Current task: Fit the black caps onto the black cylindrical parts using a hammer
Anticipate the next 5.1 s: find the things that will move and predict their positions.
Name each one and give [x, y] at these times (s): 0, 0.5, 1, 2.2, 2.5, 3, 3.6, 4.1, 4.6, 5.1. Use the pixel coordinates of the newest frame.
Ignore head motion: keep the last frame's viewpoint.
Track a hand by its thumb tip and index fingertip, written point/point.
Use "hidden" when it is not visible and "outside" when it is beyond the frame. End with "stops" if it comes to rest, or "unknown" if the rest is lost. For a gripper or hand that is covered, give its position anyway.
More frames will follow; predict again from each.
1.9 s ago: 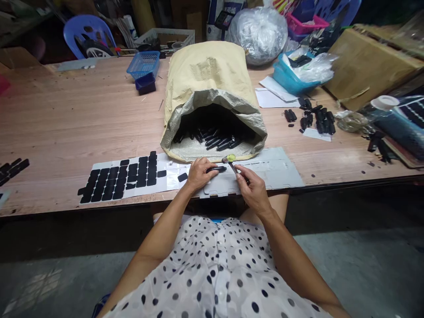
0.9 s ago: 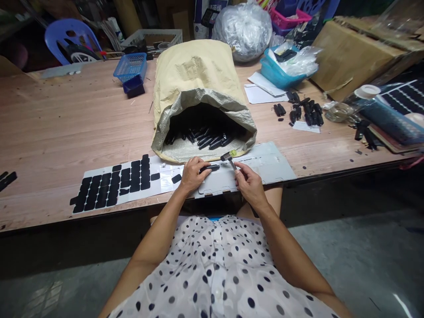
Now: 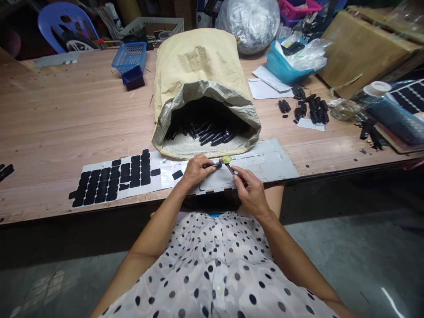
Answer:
small hammer with yellow face and black handle: [240, 180] [240, 181] [237, 184] [254, 174] [258, 174] stops
black cylindrical part: [212, 165] [213, 166] [212, 167] [212, 168] [219, 171] [222, 176] [223, 180] [225, 181] [225, 184] [212, 188]
left hand: [214, 168]/[216, 166] [215, 169]/[217, 167] [215, 169]/[218, 167] [217, 163]/[214, 168] [223, 167]/[221, 169] [227, 180]/[224, 174] [221, 180]/[223, 178] [223, 182]/[225, 180] [223, 184]/[225, 181] [208, 165]/[217, 163]
right hand: [235, 175]/[228, 167] [234, 177]/[226, 168] [233, 178]/[224, 169] [246, 165]/[240, 156] [228, 169]/[227, 158] [223, 179]/[223, 172] [222, 184]/[227, 188] [223, 186]/[229, 190] [221, 188]/[231, 193] [208, 192]/[216, 196]

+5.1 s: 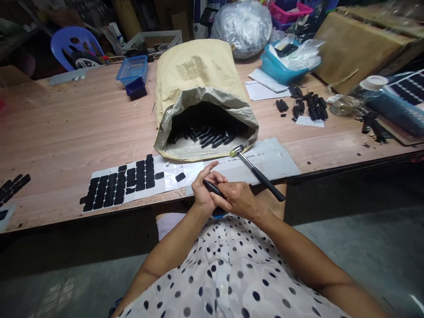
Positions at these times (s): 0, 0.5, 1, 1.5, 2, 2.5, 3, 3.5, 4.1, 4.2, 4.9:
small hammer with yellow face and black handle: [258, 173] [258, 173] [258, 173] [258, 173] [258, 173] [248, 176] [250, 179] [249, 186] [256, 179] [255, 180] [249, 185]
black cylindrical part: [214, 189] [216, 196] [216, 188] [218, 181] [215, 169] stops
left hand: [208, 166]/[217, 164] [212, 170]/[220, 172] [212, 176]/[213, 174] [221, 184]/[219, 179] [216, 170]/[218, 168] [216, 170]/[219, 169] [217, 172]/[220, 170] [217, 172]/[220, 169] [215, 172]/[219, 169] [215, 171]/[218, 169] [215, 171]/[218, 172]
right hand: [211, 193]/[218, 197] [210, 201]/[220, 204] [212, 190]/[222, 196] [218, 184]/[226, 188] [247, 166]/[247, 159] [244, 176]/[235, 166] [245, 181]/[231, 167] [243, 182]/[229, 170] [250, 178]/[240, 164] [248, 178]/[238, 165] [243, 181]/[230, 170]

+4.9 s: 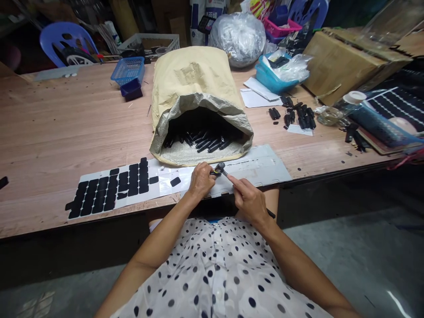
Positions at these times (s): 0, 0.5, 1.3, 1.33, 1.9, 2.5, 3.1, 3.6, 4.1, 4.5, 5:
small hammer with yellow face and black handle: [244, 190] [255, 173] stops
black cylindrical part: [213, 172] [212, 176] [217, 187] [217, 187] [217, 187] [217, 195] [217, 204] [209, 203] [215, 214] [213, 205] [216, 191]
left hand: [211, 175]/[214, 176] [213, 170]/[214, 177] [220, 184]/[220, 187] [220, 184]/[220, 187] [220, 184]/[221, 189] [222, 190]/[218, 201] [221, 198]/[214, 210] [197, 173]/[207, 186] [199, 180]/[208, 196] [199, 177]/[205, 188] [217, 188]/[215, 190]
right hand: [239, 186]/[226, 175] [248, 168]/[239, 160] [218, 182]/[216, 182] [218, 183]/[216, 181] [217, 183]/[214, 184] [220, 195]/[215, 189] [216, 207]/[225, 208] [210, 207]/[215, 207] [212, 220]/[218, 218] [210, 206]/[217, 207] [214, 194]/[219, 192]

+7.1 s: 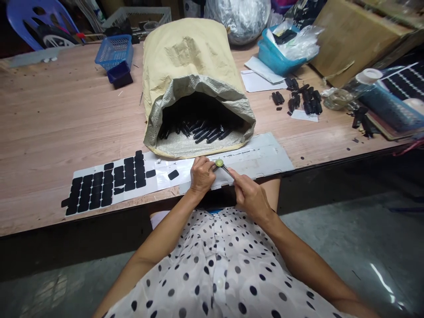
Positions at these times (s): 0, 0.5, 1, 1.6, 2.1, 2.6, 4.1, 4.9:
small hammer with yellow face and black handle: [241, 184] [254, 171] [257, 166] stops
black cylindrical part: [213, 167] [212, 165] [211, 163] [213, 163] [217, 166] [217, 166] [217, 172] [218, 208]
left hand: [211, 163]/[216, 166] [209, 164]/[215, 164] [208, 164]/[213, 161] [210, 161]/[214, 161] [213, 164]/[218, 163] [215, 168]/[219, 163] [215, 172]/[221, 172] [222, 212]/[225, 211]
right hand: [238, 184]/[226, 165] [250, 171]/[241, 155] [248, 163]/[240, 152] [246, 163]/[239, 152] [215, 169]/[214, 160] [219, 168]/[218, 162] [221, 173]/[220, 160] [221, 172]/[219, 164]

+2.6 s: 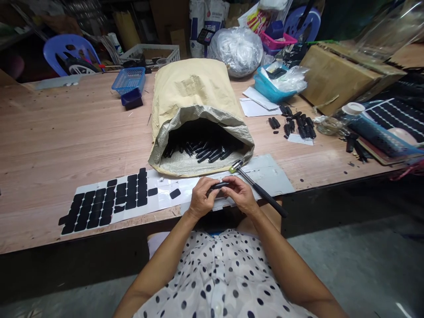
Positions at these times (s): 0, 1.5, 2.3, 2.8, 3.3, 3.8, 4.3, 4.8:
small hammer with yellow face and black handle: [259, 189] [259, 189] [259, 189] [259, 189] [256, 187] [253, 195] [250, 203] [247, 202]
black cylindrical part: [219, 185] [219, 191] [220, 231] hidden hidden hidden hidden hidden
left hand: [217, 188]/[221, 183] [217, 193]/[223, 192] [223, 236]/[227, 234] [202, 158]/[204, 156] [212, 188]/[213, 185] [216, 187]/[218, 183] stops
right hand: [221, 188]/[220, 181] [223, 193]/[222, 180] [223, 192]/[221, 184] [221, 191]/[219, 185] [248, 182]/[249, 177] [245, 191]/[244, 186] [241, 195]/[232, 184] [237, 195]/[227, 185]

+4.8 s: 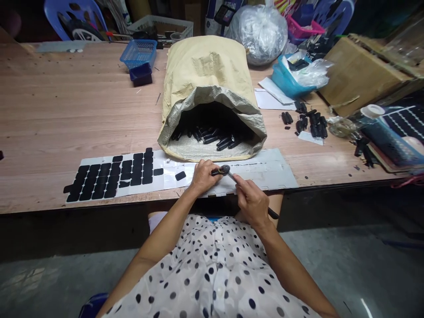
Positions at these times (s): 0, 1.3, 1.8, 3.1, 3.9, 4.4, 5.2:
small hammer with yellow face and black handle: [248, 192] [255, 178] [255, 178] [255, 178] [254, 178] [254, 177] [247, 190]
black cylindrical part: [217, 171] [224, 199] [220, 196] [219, 209] hidden hidden hidden
left hand: [220, 175]/[222, 173] [226, 195]/[225, 203] [223, 193]/[221, 198] [220, 213]/[220, 216] [207, 143]/[208, 141] [210, 170]/[212, 168] [217, 173]/[218, 170]
right hand: [239, 184]/[230, 174] [244, 173]/[239, 163] [244, 172]/[240, 163] [244, 173]/[239, 163] [243, 173]/[239, 163] [245, 171]/[239, 162] [239, 184]/[230, 171]

